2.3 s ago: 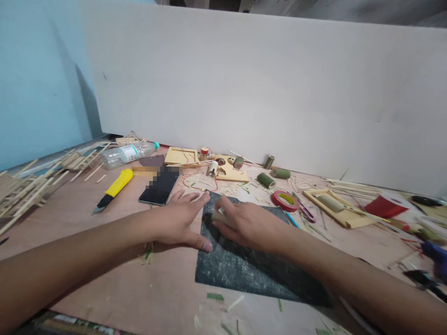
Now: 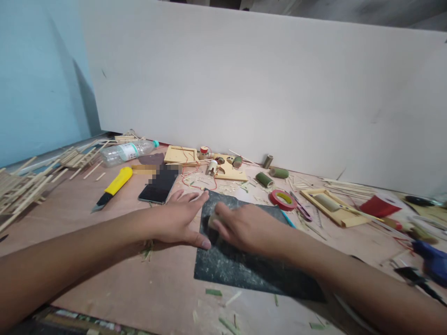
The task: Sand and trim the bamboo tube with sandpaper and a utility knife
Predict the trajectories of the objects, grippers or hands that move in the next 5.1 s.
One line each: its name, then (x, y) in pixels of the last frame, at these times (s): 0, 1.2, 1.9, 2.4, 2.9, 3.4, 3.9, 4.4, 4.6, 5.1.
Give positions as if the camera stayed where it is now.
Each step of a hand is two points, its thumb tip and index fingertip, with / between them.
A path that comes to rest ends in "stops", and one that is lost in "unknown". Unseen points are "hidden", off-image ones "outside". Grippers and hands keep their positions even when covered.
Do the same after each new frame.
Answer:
pale short bamboo tube: (215, 222) (218, 222) (225, 205) (226, 207) (227, 212) (230, 200) (226, 185) (225, 184) (225, 184) (223, 186)
left hand: (213, 249)/(207, 194) (212, 247)/(207, 195) (212, 247)/(207, 194) (213, 247)/(210, 195) (215, 248)/(225, 198) (226, 198)/(228, 188) (220, 187)/(218, 175) (219, 187)/(217, 177) (218, 185)/(215, 179) (220, 190)/(222, 184)
right hand: (217, 219)/(222, 214) (217, 221)/(223, 210) (225, 203)/(233, 202) (221, 210)/(231, 207) (225, 192)/(214, 201) (228, 182)/(212, 196) (223, 192)/(219, 164) (222, 193)/(226, 177) (222, 191)/(227, 179) (222, 196)/(221, 179)

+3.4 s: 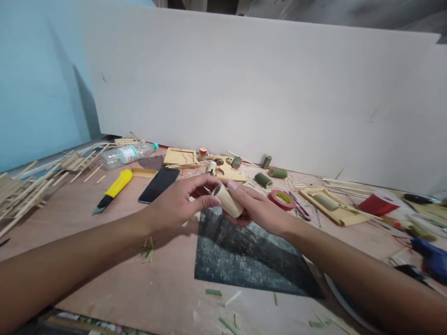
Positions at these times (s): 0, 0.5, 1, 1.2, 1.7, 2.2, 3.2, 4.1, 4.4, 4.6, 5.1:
pale short bamboo tube: (228, 201) (225, 186) (224, 185) (224, 185) (221, 187) (220, 189) (219, 195) (227, 200) (226, 205) (225, 207) (227, 221)
left hand: (224, 199)/(227, 189) (219, 188)/(216, 176) (218, 188)/(215, 178) (216, 186)/(214, 180) (219, 191)/(221, 185) (223, 200)/(224, 188) (213, 190)/(216, 193) (216, 209)/(217, 192) (215, 250)/(214, 196) stops
right hand: (226, 183)/(211, 197) (222, 193)/(218, 166) (220, 194)/(225, 178) (221, 192)/(225, 180) (221, 197)/(219, 180) (224, 192)/(215, 176) (217, 204)/(215, 190) (222, 204)/(224, 200) (223, 205)/(224, 201) (222, 208)/(223, 202) (230, 226)/(227, 216)

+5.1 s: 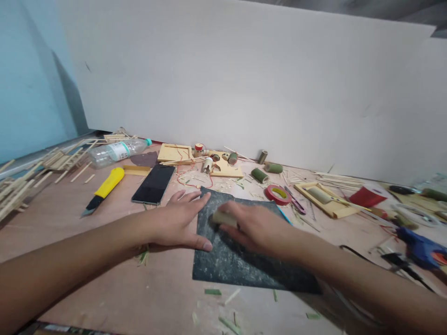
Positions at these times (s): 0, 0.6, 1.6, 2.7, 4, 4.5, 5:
pale short bamboo tube: (225, 219) (233, 210) (228, 221) (236, 210) (237, 208) (222, 228) (223, 226)
right hand: (227, 224)/(225, 214) (229, 214)/(231, 209) (231, 221)/(228, 213) (234, 217)/(223, 204) (233, 221)/(221, 205) (228, 235)/(211, 217) (223, 237)/(207, 219)

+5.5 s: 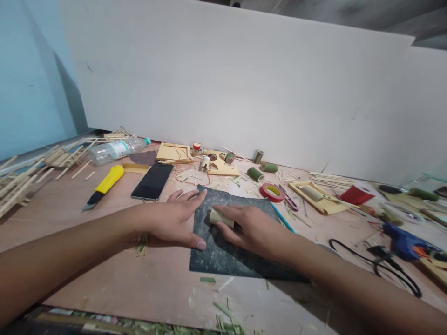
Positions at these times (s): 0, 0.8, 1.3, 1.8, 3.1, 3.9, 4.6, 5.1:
pale short bamboo tube: (222, 219) (236, 208) (232, 209) (238, 211) (236, 215) (238, 219) (241, 224) (236, 213)
left hand: (206, 250)/(204, 191) (207, 250)/(203, 190) (208, 249)/(204, 192) (207, 250)/(204, 190) (208, 247)/(204, 191) (207, 247)/(204, 191) (225, 227)/(233, 209) (228, 220)/(233, 208)
right hand: (219, 227)/(211, 217) (234, 215)/(223, 204) (232, 212)/(221, 201) (235, 219)/(226, 206) (232, 223)/(223, 209) (246, 208)/(232, 197) (243, 210)/(238, 235) (240, 217)/(233, 212)

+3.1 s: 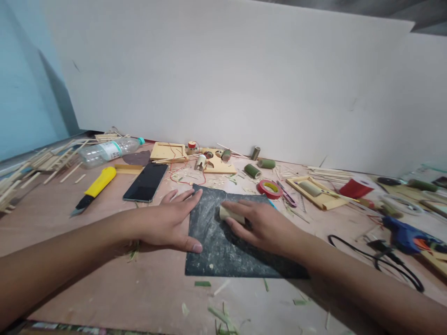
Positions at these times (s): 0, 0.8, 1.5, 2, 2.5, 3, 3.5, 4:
pale short bamboo tube: (232, 215) (233, 220) (235, 226) (230, 213) (232, 212) (231, 220) (229, 218) (228, 220)
left hand: (203, 249)/(199, 191) (202, 250)/(199, 191) (219, 229)/(228, 209) (221, 221)/(227, 208) (215, 216)/(226, 207) (217, 225)/(227, 215) (217, 222)/(224, 210) (222, 228)/(229, 212)
right hand: (228, 223)/(218, 209) (242, 207)/(228, 196) (237, 211)/(233, 237) (234, 218)/(228, 212) (232, 220)/(235, 204) (233, 231)/(228, 213) (236, 226)/(232, 198) (232, 232)/(230, 193)

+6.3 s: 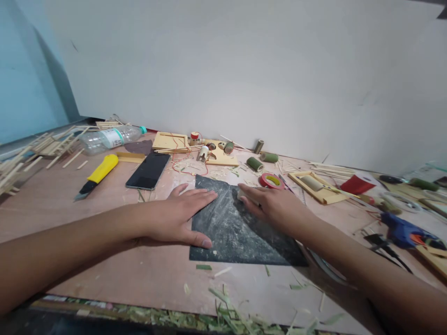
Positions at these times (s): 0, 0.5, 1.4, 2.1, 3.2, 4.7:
pale short bamboo tube: (244, 196) (237, 214) (237, 214) (250, 213) (243, 224) (227, 199)
right hand: (243, 198)/(239, 187) (237, 215)/(226, 201) (237, 215)/(230, 201) (248, 194)/(247, 220) (249, 208)/(233, 221) (234, 220)/(234, 194)

